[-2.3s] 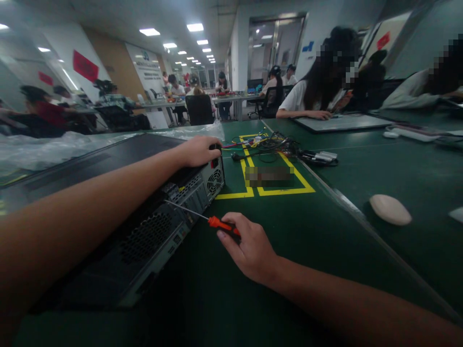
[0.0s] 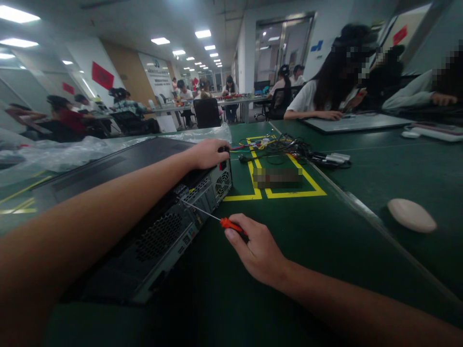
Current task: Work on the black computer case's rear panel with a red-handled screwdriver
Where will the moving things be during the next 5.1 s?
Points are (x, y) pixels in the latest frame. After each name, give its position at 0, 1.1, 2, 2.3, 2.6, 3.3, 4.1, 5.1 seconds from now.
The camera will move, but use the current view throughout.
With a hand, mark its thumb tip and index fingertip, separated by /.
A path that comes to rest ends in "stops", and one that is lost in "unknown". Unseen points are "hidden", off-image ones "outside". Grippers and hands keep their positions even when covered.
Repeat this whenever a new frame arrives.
right hand: (227, 229)/(225, 229) (228, 231)/(226, 234) (227, 234)/(224, 228) (226, 241)/(227, 234) (228, 236)/(227, 232) (228, 230)/(224, 230) (225, 236)/(226, 229) (223, 240)/(226, 227)

